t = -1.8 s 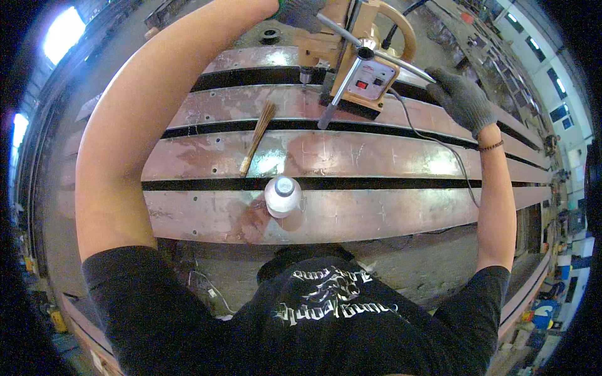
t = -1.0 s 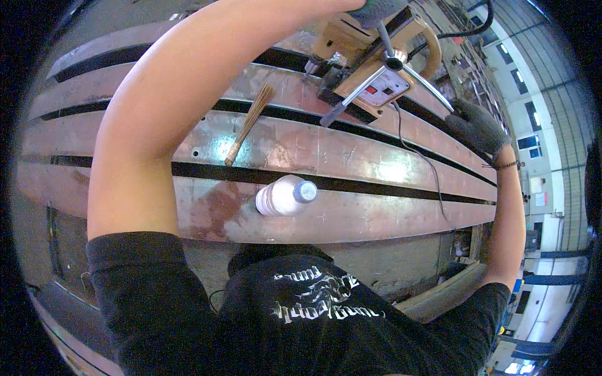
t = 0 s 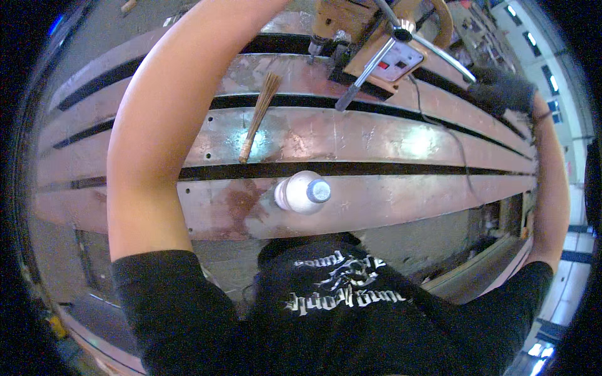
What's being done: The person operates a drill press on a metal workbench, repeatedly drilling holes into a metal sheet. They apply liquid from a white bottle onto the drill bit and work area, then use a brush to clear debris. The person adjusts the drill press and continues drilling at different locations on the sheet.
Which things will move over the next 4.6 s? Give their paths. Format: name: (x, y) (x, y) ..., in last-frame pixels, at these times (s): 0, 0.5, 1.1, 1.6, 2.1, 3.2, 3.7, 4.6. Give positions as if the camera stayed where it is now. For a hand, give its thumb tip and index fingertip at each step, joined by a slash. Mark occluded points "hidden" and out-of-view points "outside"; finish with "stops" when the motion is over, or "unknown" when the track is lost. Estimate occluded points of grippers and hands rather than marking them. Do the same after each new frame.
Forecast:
plastic bottle of white liquid: (303, 193) (303, 193) (303, 193) (302, 187) (295, 170) (340, 155) (334, 159) (330, 158)
three-spoke drill press feed handle: (402, 35) (366, 58) (380, 35) (416, 30) (398, 41) (395, 35) stops
left hand: outside (146, 93)/(139, 77) (222, 162)/(214, 146) (320, 206)/(287, 161) (315, 187)/(281, 155) (349, 168)/(349, 160) (342, 163)/(349, 162) (339, 161)/(347, 162)
right hand: (471, 81)/(466, 65) (335, 90)/(335, 89) (419, 102)/(427, 102) outside outside outside outside outside

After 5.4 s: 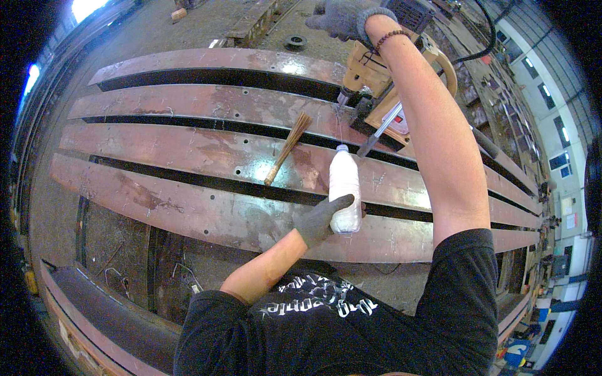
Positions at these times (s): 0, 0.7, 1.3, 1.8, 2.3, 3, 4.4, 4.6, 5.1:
plastic bottle of white liquid: (344, 191) (342, 189) (345, 189) (345, 187) (346, 190) (345, 191) (344, 190) (337, 186) (330, 146)
left hand: (351, 196)/(359, 199) (350, 195)/(358, 198) (351, 196)/(358, 198) (352, 197)/(355, 193) (350, 196)/(359, 200) (349, 198)/(358, 201) (349, 196)/(357, 198) (350, 199)/(351, 195) (343, 175)/(333, 151)
right hand: (313, 20)/(324, 18) (307, 22)/(321, 22) (301, 13)/(315, 15) (291, 24)/(307, 40) (290, 42)/(308, 46) (290, 43)/(307, 44) (312, 45)/(294, 43) (314, 46)/(302, 47) (292, 38)/(309, 44)

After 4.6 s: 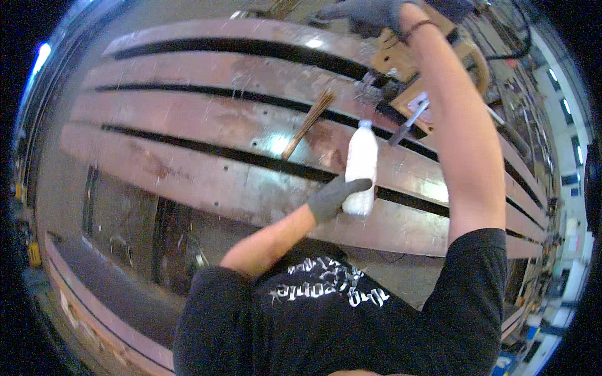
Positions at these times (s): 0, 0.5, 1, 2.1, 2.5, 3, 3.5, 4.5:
plastic bottle of white liquid: (360, 169) (359, 127) (371, 176) (360, 138) (361, 178) (358, 182) (360, 178) (371, 181)
three-spoke drill press feed handle: (438, 85) (453, 73) (447, 85) (458, 89) (458, 89) (440, 80) stops
left hand: (372, 184)/(373, 180) (370, 159)/(361, 132) (379, 184)/(379, 182) (360, 152)/(355, 139) (427, 54)/(431, 28) (398, 46)/(385, 25) (404, 42)/(372, 33) (402, 40)/(371, 36)
right hand: (355, 21)/(342, 21) (334, 9)/(351, 19) (334, 16)/(348, 22) (363, 163)/(367, 141) (356, 184)/(342, 190) (354, 188)/(343, 189) (356, 184)/(345, 183) (369, 185)/(356, 185)

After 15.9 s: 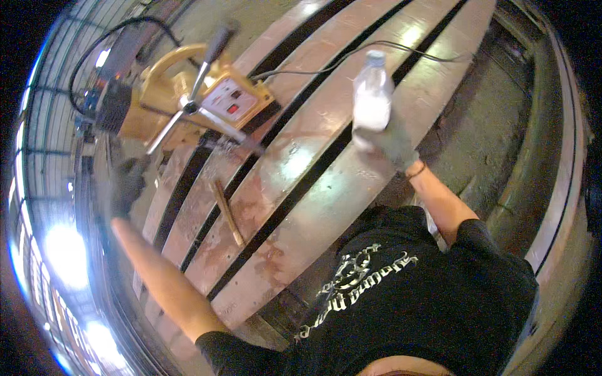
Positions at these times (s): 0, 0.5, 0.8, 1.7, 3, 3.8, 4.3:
plastic bottle of white liquid: (373, 99) (440, 67) (441, 75) (432, 71) stops
brown stick brush: (227, 212) (227, 212) (227, 212) (227, 212) (199, 163) (201, 139) (241, 153)
three-spoke drill press feed handle: (190, 107) (185, 106) (192, 102) (198, 92) (237, 55) (249, 47) (258, 40)
left hand: (149, 155)/(146, 165) (286, 49)/(276, 40) (315, 80)/(301, 75) (328, 69)/(300, 56) (205, 161)/(204, 164) (207, 129)/(205, 129) (248, 168)/(246, 160)
right hand: (357, 133)/(366, 103) (419, 85)/(446, 77) (400, 102)/(419, 85) (248, 115)/(243, 101) (267, 92)/(279, 88) (277, 87)/(288, 87) (282, 83)/(294, 83)

